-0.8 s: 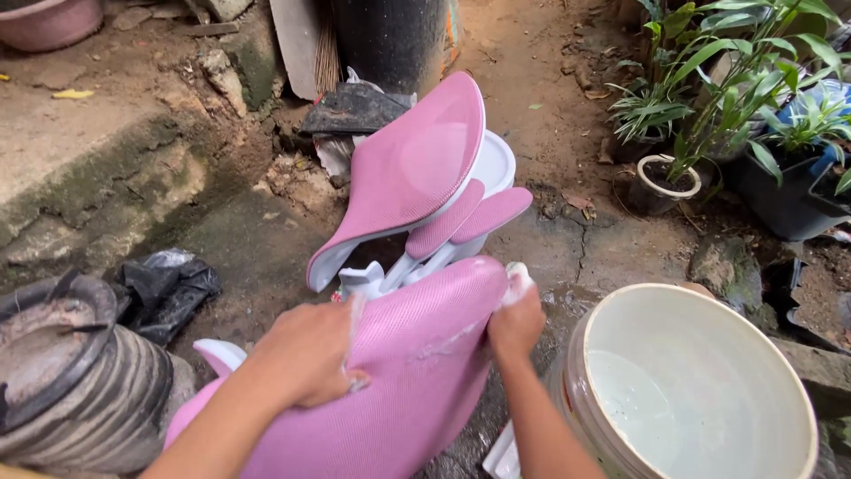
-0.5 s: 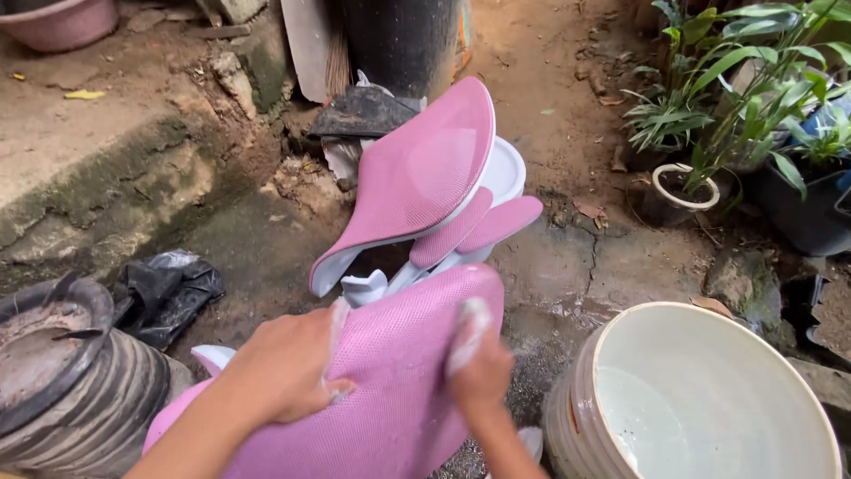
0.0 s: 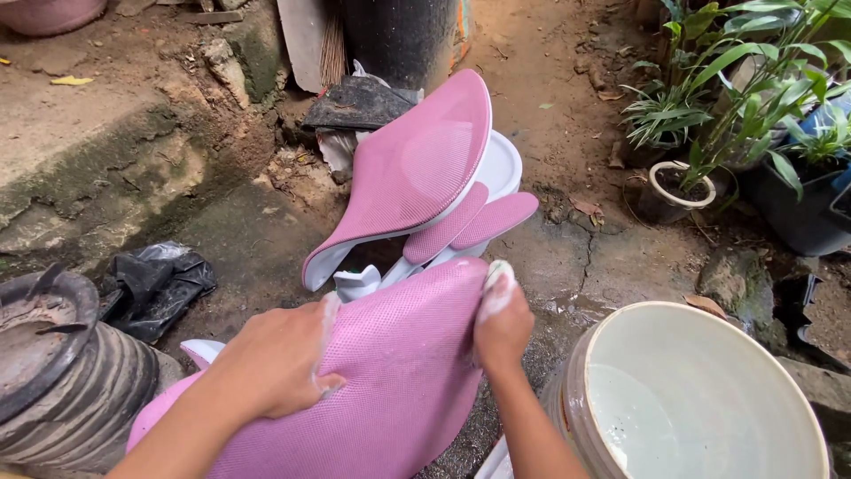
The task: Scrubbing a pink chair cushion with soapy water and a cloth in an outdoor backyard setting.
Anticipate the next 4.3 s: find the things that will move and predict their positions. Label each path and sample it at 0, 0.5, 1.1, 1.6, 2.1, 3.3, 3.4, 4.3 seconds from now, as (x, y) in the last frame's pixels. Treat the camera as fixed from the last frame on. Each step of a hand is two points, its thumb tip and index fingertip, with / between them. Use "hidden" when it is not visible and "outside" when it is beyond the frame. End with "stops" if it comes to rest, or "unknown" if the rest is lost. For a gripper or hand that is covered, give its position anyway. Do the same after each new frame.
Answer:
large pink mesh chair cushion: (340, 397) (343, 396) (345, 394) (351, 402) (354, 427) outside (334, 472) outside
soapy white scrubbing cloth: (499, 282) (502, 276) (470, 294) (508, 277) (501, 268) (516, 304) (499, 302) (496, 303)
left hand: (343, 387)/(332, 293) (343, 388)/(332, 293) (343, 385)/(327, 301) (350, 398)/(335, 315) (354, 426)/(342, 330) outside/(342, 387) (348, 477)/(338, 373) (361, 449)/(340, 345)
right hand: (491, 280)/(483, 291) (504, 272)/(497, 284) (461, 294)/(458, 296) (504, 263)/(495, 286) (501, 260)/(511, 279) (521, 291)/(524, 322) (489, 297)/(495, 325) (490, 292)/(504, 321)

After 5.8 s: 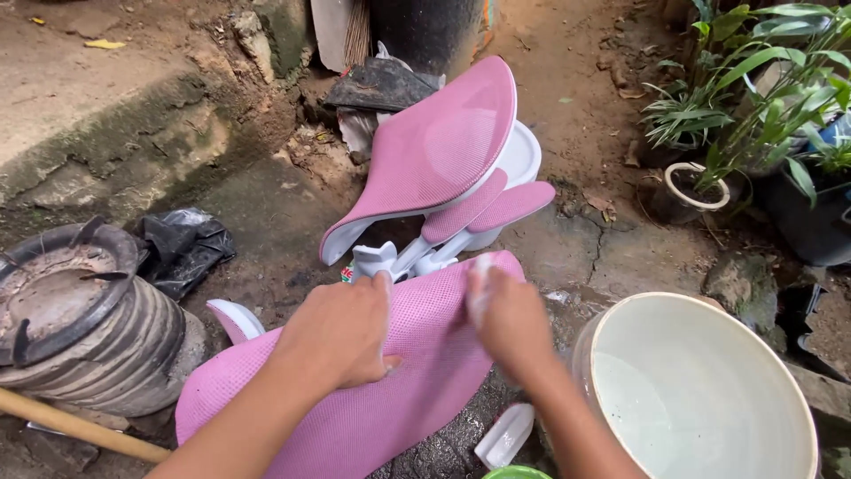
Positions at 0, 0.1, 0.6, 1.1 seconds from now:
soapy white scrubbing cloth: (479, 279) (456, 290) (452, 442) (505, 423)
left hand: (394, 365)/(365, 292) (393, 366)/(364, 283) (390, 374)/(367, 294) (431, 334)/(429, 277)
right hand: (477, 268)/(488, 291) (446, 294)/(464, 309) (450, 437)/(469, 444) (496, 410)/(501, 420)

